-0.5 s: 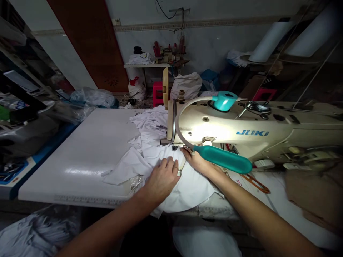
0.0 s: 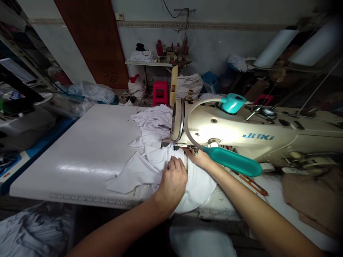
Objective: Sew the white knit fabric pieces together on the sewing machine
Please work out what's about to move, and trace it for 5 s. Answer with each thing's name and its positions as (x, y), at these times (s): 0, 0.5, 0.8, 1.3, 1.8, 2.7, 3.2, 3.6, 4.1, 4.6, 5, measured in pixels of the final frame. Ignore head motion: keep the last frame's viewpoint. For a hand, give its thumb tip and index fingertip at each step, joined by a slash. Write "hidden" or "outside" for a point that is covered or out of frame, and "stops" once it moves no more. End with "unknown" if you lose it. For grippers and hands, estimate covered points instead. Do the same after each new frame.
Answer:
white knit fabric garment: (167, 171) (170, 173) (167, 175) (171, 176) (174, 179) (175, 180) (172, 182) (173, 180) (173, 183) stops
left hand: (178, 172)/(180, 159) (166, 179)/(173, 177) (156, 192)/(166, 196) (153, 194)/(162, 195) (154, 191)/(161, 195) (163, 226)/(178, 222) (161, 161)/(161, 154) (158, 158)/(153, 154) (149, 191)/(149, 187) (151, 206)/(151, 209) (154, 193)/(157, 182)

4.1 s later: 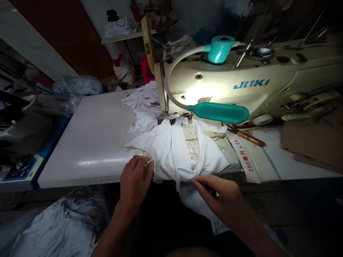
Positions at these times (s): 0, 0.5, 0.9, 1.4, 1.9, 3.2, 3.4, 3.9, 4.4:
left hand: (150, 162)/(150, 160) (155, 174)/(156, 177) (155, 164)/(157, 154) (169, 147)/(173, 149) (161, 161)/(164, 160) (176, 178)/(182, 171) (175, 180)/(182, 172) (177, 180)/(183, 172) (152, 157)/(152, 161)
right hand: (197, 184)/(193, 184) (175, 193)/(178, 201) (172, 204)/(173, 211) (174, 206)/(176, 211) (169, 200)/(172, 205) (192, 168)/(182, 164) (194, 166)/(185, 163) (189, 173)/(178, 166) (188, 172)/(177, 166)

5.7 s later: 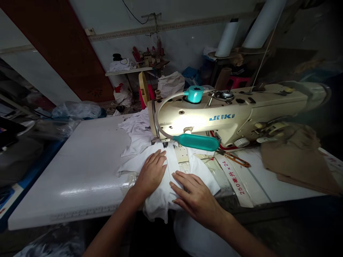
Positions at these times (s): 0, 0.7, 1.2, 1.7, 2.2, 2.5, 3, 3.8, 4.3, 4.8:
white knit fabric garment: (166, 173) (163, 167) (161, 163) (163, 165) (159, 169) (161, 169) (158, 171) (157, 169) (156, 166) (158, 162)
left hand: (164, 165)/(167, 160) (156, 176)/(166, 166) (153, 162)/(164, 154) (143, 187)/(154, 185) (155, 186)/(164, 182) (172, 204)/(174, 200) (154, 182)/(158, 176) (143, 182)/(143, 182) (147, 185)/(146, 186) (142, 181)/(147, 180)
right hand: (177, 199)/(171, 186) (169, 180)/(165, 166) (169, 169)/(166, 160) (193, 185)/(189, 186) (168, 185)/(168, 187) (183, 175)/(187, 179) (164, 158)/(160, 150) (155, 180)/(153, 178) (152, 179)/(146, 180) (153, 177)/(143, 173)

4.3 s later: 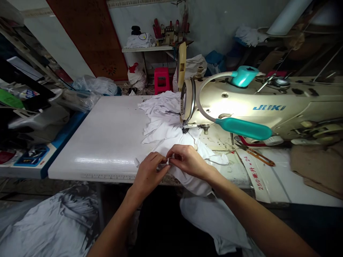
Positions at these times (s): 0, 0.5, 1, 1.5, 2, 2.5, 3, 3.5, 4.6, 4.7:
left hand: (167, 164)/(166, 164) (165, 159)/(170, 159) (169, 160)/(163, 160) (170, 159)/(169, 158) (178, 160)/(183, 158) (182, 177)/(190, 176) (182, 176)/(190, 175) (185, 178)/(191, 176) (185, 160)/(188, 157) (184, 158)/(188, 154)
right hand: (173, 159)/(167, 159) (175, 157)/(166, 152) (173, 156)/(172, 156) (176, 157)/(174, 156) (193, 163)/(188, 157) (200, 190)/(200, 184) (196, 182)/(194, 172) (197, 183)/(196, 174) (193, 179)/(188, 167) (192, 177)/(188, 164)

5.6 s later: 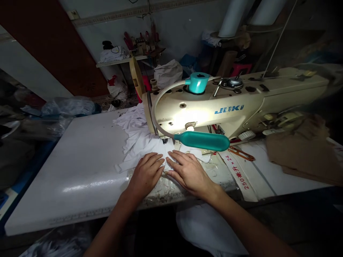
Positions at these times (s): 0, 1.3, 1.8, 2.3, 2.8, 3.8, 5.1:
white knit fabric garment: (156, 151) (160, 157) (157, 156) (155, 156) (158, 153) (157, 148) (141, 146)
left hand: (162, 167)/(167, 160) (163, 176)/(169, 169) (138, 175)/(137, 173) (84, 159)/(86, 158) (162, 172)/(169, 163) (154, 153)/(163, 144) (152, 154)/(162, 147)
right hand: (169, 171)/(166, 160) (179, 168)/(169, 164) (178, 172)/(167, 164) (177, 172)/(168, 164) (175, 173)/(166, 163) (170, 157)/(166, 151) (182, 154)/(170, 149)

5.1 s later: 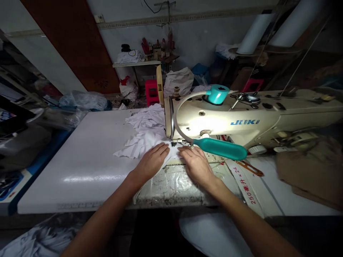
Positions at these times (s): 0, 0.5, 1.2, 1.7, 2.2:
left hand: (161, 155)/(171, 150) (167, 160)/(172, 153) (168, 164)/(176, 157) (169, 168)/(177, 161) (170, 163)/(176, 153)

